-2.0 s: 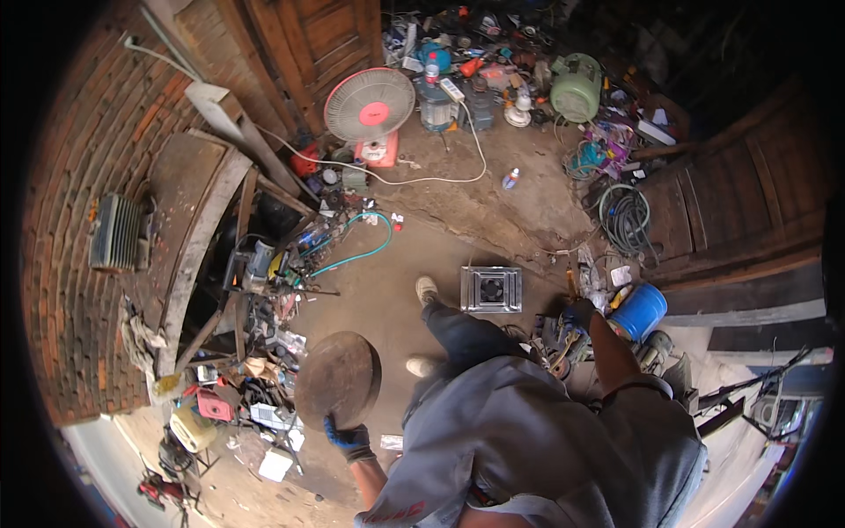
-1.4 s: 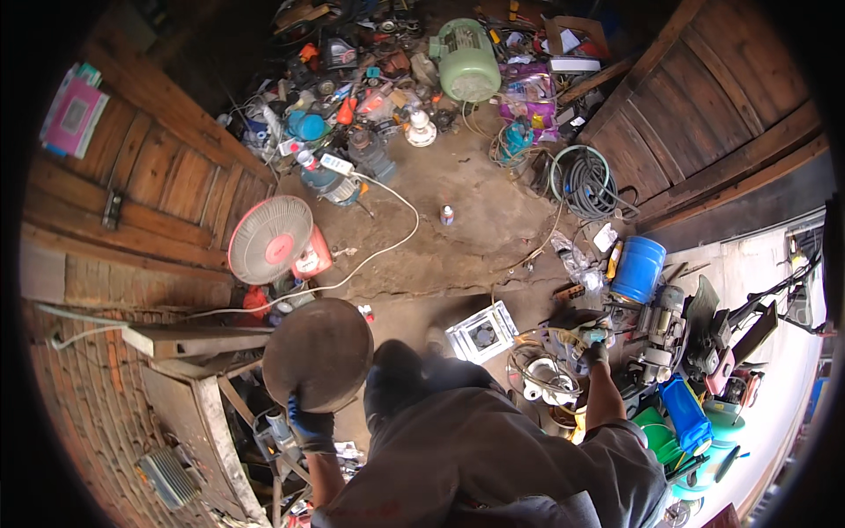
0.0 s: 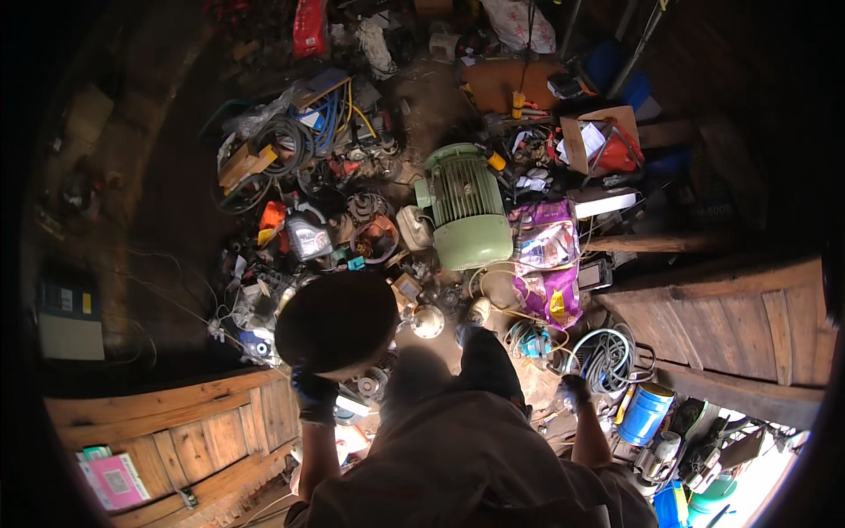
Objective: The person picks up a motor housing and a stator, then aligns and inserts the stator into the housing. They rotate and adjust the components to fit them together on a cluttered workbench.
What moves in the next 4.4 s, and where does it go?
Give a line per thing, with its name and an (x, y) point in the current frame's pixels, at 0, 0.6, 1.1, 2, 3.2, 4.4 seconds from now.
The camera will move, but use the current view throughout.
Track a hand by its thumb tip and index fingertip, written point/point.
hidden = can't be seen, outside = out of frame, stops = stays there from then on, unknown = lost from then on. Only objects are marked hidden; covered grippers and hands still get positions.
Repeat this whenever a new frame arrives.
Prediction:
round brown disc: (337, 321) (355, 130) (388, 83) (533, 85) (529, 91) (529, 91)
left hand: (331, 371)/(316, 360) (313, 152)/(324, 144) (362, 86)/(367, 86) (389, 88)/(382, 97) (420, 113)/(418, 116) (443, 22)/(445, 27)
right hand: (564, 375)/(561, 377) (572, 257)/(574, 256) (421, 93)/(417, 98) (541, 92)/(536, 93) (431, 105)/(432, 107) (508, 2)/(510, 2)

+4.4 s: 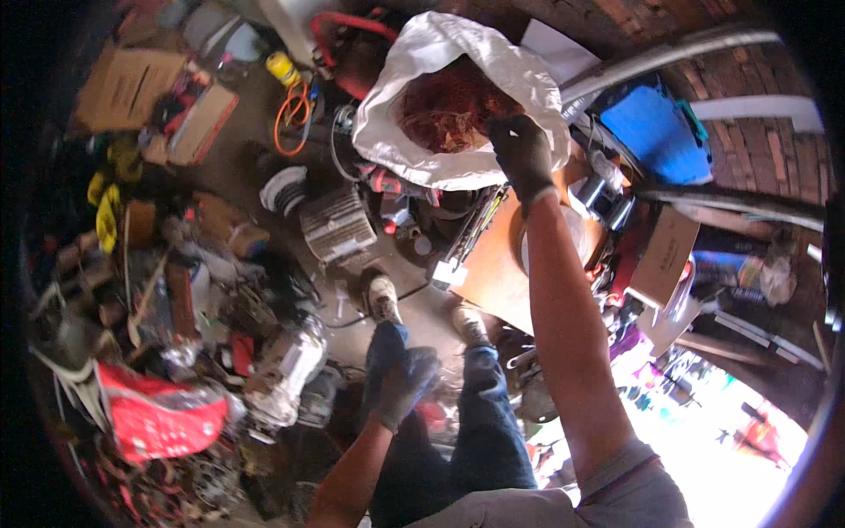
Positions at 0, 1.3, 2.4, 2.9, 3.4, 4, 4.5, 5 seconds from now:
left hand: (433, 365)/(430, 352) (513, 424)/(515, 412) (619, 404)/(616, 395) (664, 428)/(660, 428) (675, 441)/(673, 440) (667, 442)/(665, 440) (672, 451)/(671, 450) (668, 460)/(667, 458)
right hand: (492, 133)/(492, 127) (364, 498)/(355, 498) outside (598, 500)/(593, 498) (605, 495)/(601, 493) (619, 511)/(615, 510) (631, 505)/(625, 509) (623, 517)/(620, 519)

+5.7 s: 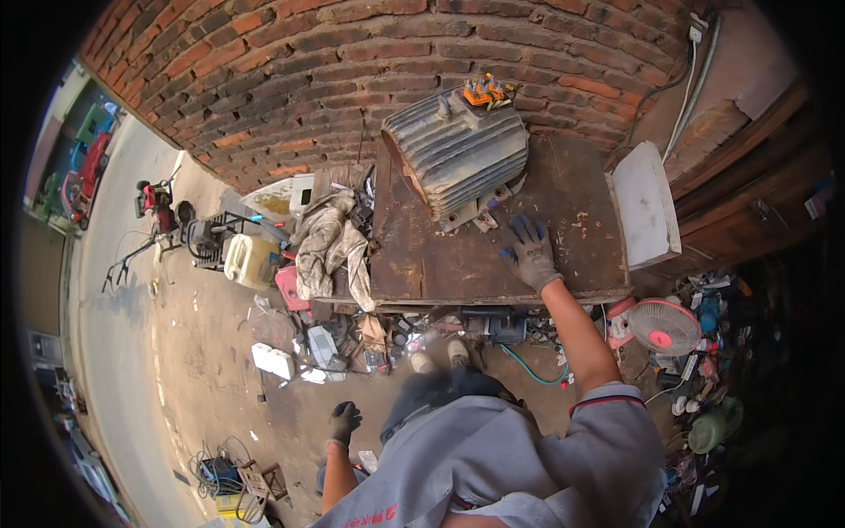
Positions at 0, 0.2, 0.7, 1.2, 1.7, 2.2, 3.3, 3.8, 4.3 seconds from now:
gray finned motor housing with orange terminal block: (456, 152) (456, 152) (449, 150) (454, 147) (413, 164) (452, 179) (492, 179) (459, 192) (460, 198)
left hand: (352, 406)/(354, 407) (357, 400)/(358, 401) (405, 180)/(382, 174) (405, 135)/(392, 151) (361, 138)/(368, 151) (399, 139)/(404, 146) (405, 168)/(415, 174) (362, 187)/(365, 184) (360, 198)/(351, 183)
right hand: (512, 245)/(517, 220) (537, 232)/(555, 211) (511, 128)/(515, 121) (516, 123)/(510, 123) (453, 171)/(459, 173) (494, 213)/(492, 206) (545, 196)/(533, 199) (499, 205)/(503, 200) (518, 195)/(520, 155)

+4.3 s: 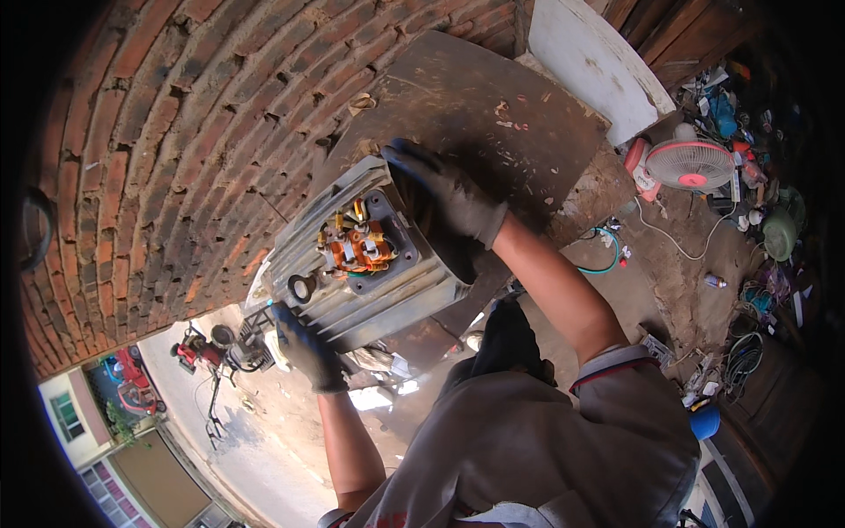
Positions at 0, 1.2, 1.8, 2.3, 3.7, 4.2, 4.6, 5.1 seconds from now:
gray finned motor housing with orange terminal block: (367, 257) (373, 263) (363, 271) (361, 263) (360, 259) (367, 251) (384, 250) (372, 252)
left hand: (294, 319)/(280, 303) (302, 332)/(297, 335) (306, 331)/(273, 320) (248, 318)/(219, 305) (401, 273)/(338, 226) (400, 264)/(343, 222) (385, 273)/(325, 229) (386, 271)/(332, 228)
right hand: (430, 189)/(392, 154) (443, 171)/(439, 154) (393, 226)/(386, 226) (395, 211)/(381, 216) (418, 242)/(405, 234) (429, 228)/(416, 222) (439, 225)/(418, 195) (427, 240)/(420, 236)

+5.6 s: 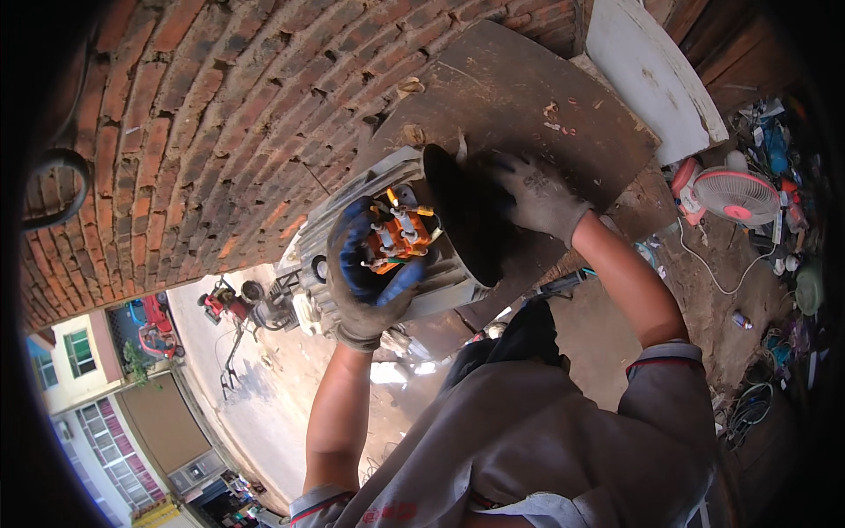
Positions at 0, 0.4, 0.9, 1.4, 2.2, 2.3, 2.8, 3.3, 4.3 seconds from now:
gray finned motor housing with orange terminal block: (396, 240) (418, 236) (395, 237) (385, 240) (402, 270) (402, 270) (402, 270) (402, 270) (395, 250)
left hand: (419, 261)/(365, 217) (406, 262)/(352, 214) (418, 256)/(368, 210) (417, 254)/(368, 207) (382, 343)/(339, 321) (368, 367)/(352, 344) (470, 423)/(466, 428) (469, 403)/(471, 400) (348, 247)/(368, 232)
right hand: (499, 204)/(483, 173) (479, 226)/(463, 215) (465, 225)/(461, 222) (480, 200)/(474, 184) (579, 203)/(593, 213) (613, 273)/(613, 284) (622, 424)/(621, 426) (608, 380)/(605, 380) (526, 290)/(523, 258)

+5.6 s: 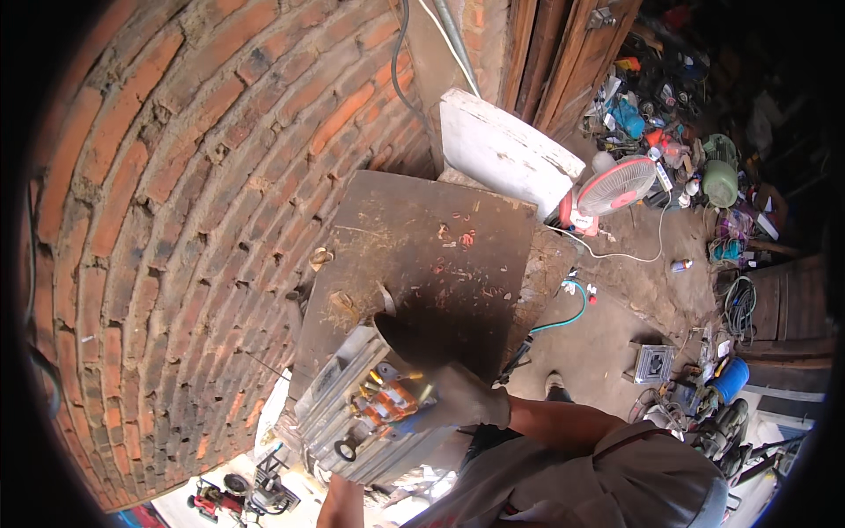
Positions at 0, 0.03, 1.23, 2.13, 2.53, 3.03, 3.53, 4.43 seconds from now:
gray finned motor housing with orange terminal block: (376, 403) (379, 400) (709, 356) (753, 289) (767, 237) (781, 201) (774, 168) (769, 139)
left hand: (346, 411)/(358, 399) (347, 414)/(359, 402) (567, 373)/(566, 371) (706, 305)/(702, 312) (738, 255)/(736, 262) (756, 224)/(753, 230) (761, 182)/(760, 188) (757, 144)/(757, 149)
right hand: (407, 426)/(392, 363) (412, 424)/(398, 362) (677, 370)/(690, 325) (750, 313)/(747, 310) (765, 263)/(765, 259) (782, 212)/(780, 207) (778, 189)/(777, 189) (773, 151)/(773, 154)

